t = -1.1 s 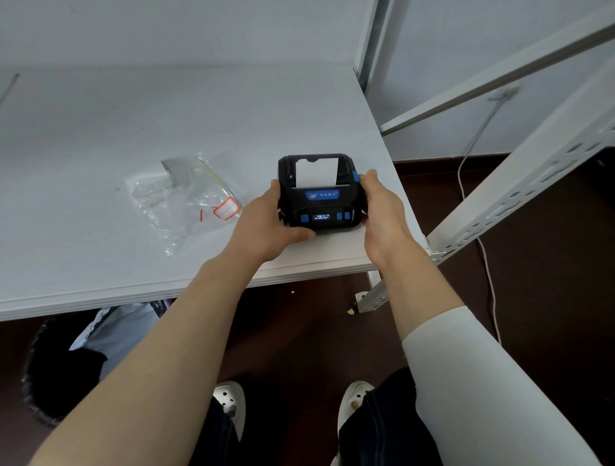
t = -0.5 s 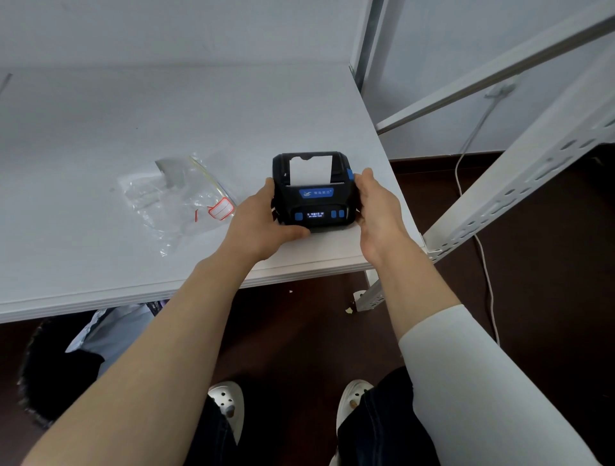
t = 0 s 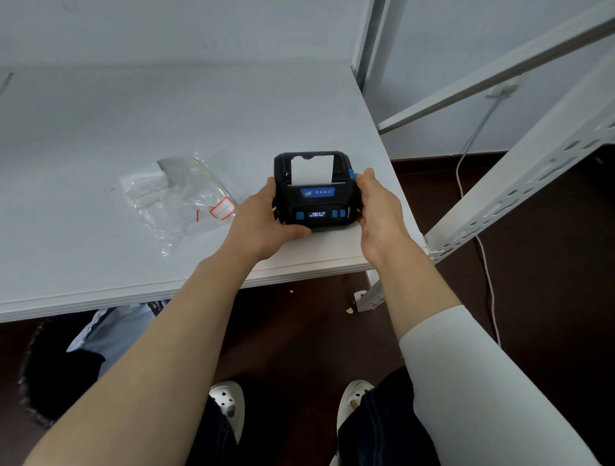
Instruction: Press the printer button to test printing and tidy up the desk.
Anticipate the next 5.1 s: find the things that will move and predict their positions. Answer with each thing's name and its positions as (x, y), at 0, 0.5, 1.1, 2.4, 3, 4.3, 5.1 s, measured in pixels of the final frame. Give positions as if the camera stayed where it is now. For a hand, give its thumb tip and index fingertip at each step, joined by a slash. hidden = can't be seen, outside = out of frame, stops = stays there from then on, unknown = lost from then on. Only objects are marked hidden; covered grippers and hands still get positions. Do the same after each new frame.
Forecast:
right hand: (361, 173)/(337, 183) (363, 172)/(339, 184) (360, 174)/(338, 184) (349, 225)/(335, 186) stops

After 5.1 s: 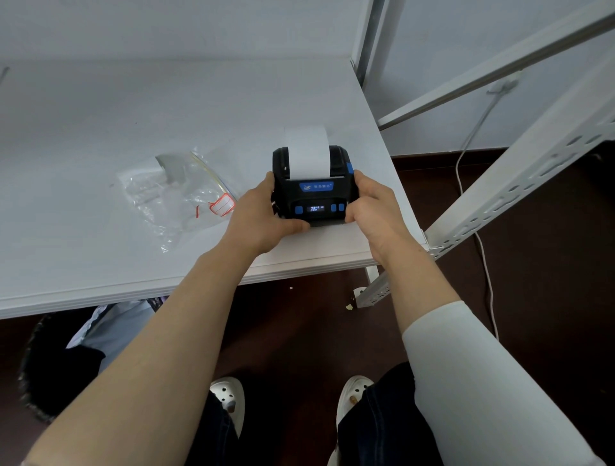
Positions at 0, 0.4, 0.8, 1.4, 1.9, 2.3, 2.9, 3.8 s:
clear plastic bag with red-bordered label: (178, 197) (178, 197) (178, 197) (178, 197) (178, 197) (178, 197) (158, 199) outside
white printer paper strip: (308, 154) (308, 154) (308, 154) (310, 116) (308, 145) stops
left hand: (306, 227)/(292, 187) (306, 227)/(292, 187) (309, 227)/(292, 188) (296, 90)/(301, 65) (252, 92)/(263, 50) (160, 144)/(159, 111) (124, 157)/(105, 178) outside
right hand: (351, 221)/(333, 185) (350, 219)/(332, 185) (349, 219)/(332, 184) (327, 74)/(333, 74) (327, 82)/(317, 45) (241, 145)/(233, 132) (210, 199)/(211, 194) (71, 280)/(58, 269)

